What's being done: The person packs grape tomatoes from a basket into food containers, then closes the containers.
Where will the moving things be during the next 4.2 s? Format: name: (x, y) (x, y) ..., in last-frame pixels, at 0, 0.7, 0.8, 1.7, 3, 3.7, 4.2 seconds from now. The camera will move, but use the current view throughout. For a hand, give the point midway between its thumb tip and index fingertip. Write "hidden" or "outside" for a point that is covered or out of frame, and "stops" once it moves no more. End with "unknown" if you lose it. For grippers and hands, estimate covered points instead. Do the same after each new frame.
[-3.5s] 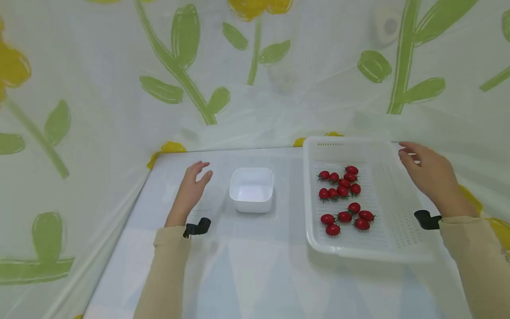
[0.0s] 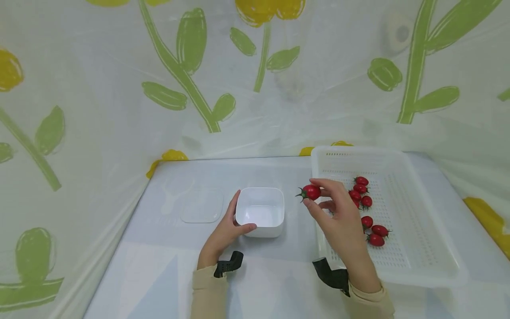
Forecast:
red grape tomato: (311, 191) (264, 211) (261, 212) (263, 216) (259, 225) stops
right hand: (307, 193) (259, 213) (256, 215) (261, 217) (266, 208) (291, 191) (326, 166)

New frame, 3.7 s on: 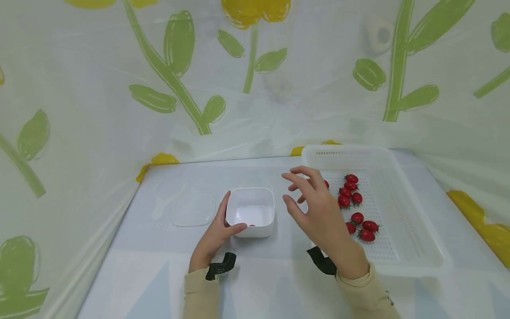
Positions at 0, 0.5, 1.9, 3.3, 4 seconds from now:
red grape tomato: (326, 184) (326, 184) (321, 185) (311, 161) (266, 201)
right hand: (282, 188) (316, 164) (317, 190) (306, 164) (262, 202)

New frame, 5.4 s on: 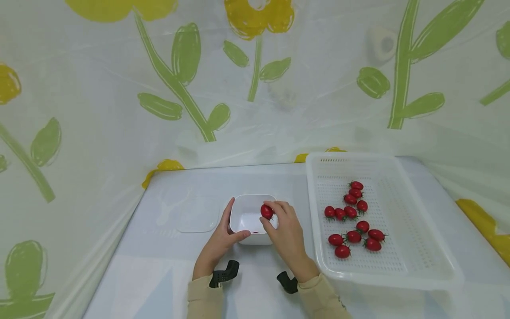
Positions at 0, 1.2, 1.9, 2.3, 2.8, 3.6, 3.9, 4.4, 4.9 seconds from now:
red grape tomato: (267, 211) (251, 212) stops
right hand: (261, 213) (267, 212) (259, 213) (264, 210) (289, 198) (308, 171) (323, 172) (343, 179) (353, 183)

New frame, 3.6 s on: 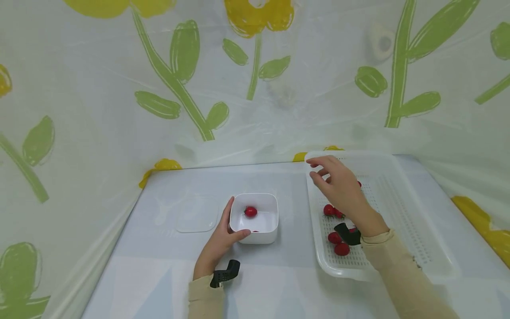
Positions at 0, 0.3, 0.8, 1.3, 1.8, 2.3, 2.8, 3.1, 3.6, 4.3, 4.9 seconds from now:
red grape tomato: (359, 184) (359, 184) (359, 184) (359, 184) (353, 185) (349, 189) (351, 180) (348, 173) (336, 169) (312, 179) (288, 193)
right hand: (309, 169) (323, 170) (343, 177) (352, 181) (349, 186) (346, 192) (348, 184) (344, 175) (331, 173) (306, 181) (283, 195)

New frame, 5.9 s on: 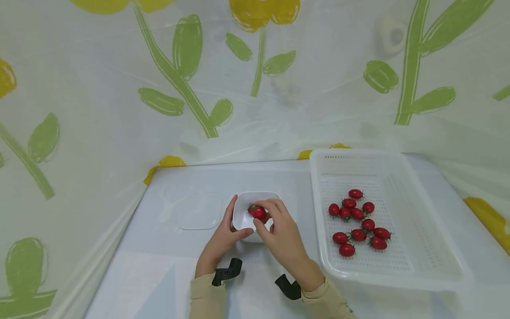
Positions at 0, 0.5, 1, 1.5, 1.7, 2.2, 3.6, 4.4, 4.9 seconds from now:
red grape tomato: (259, 213) (262, 215) (267, 212) (253, 221) stops
right hand: (254, 213) (257, 214) (261, 213) (262, 213) (261, 212) (259, 212) (333, 188) (347, 178) (357, 184)

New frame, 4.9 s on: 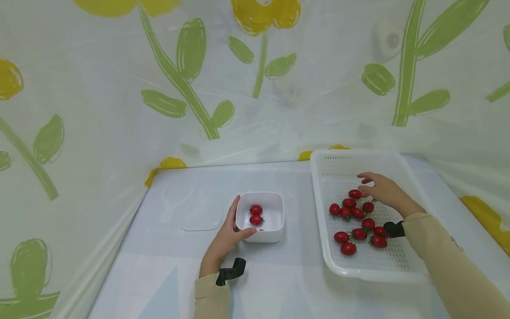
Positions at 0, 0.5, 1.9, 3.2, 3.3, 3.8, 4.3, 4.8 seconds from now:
red grape tomato: (355, 194) (356, 194) (343, 176) (289, 197) (286, 199) (277, 205) (272, 209) (270, 212)
right hand: (357, 183) (354, 196) (338, 180) (282, 198) (278, 200) (268, 207) (264, 211) (264, 213)

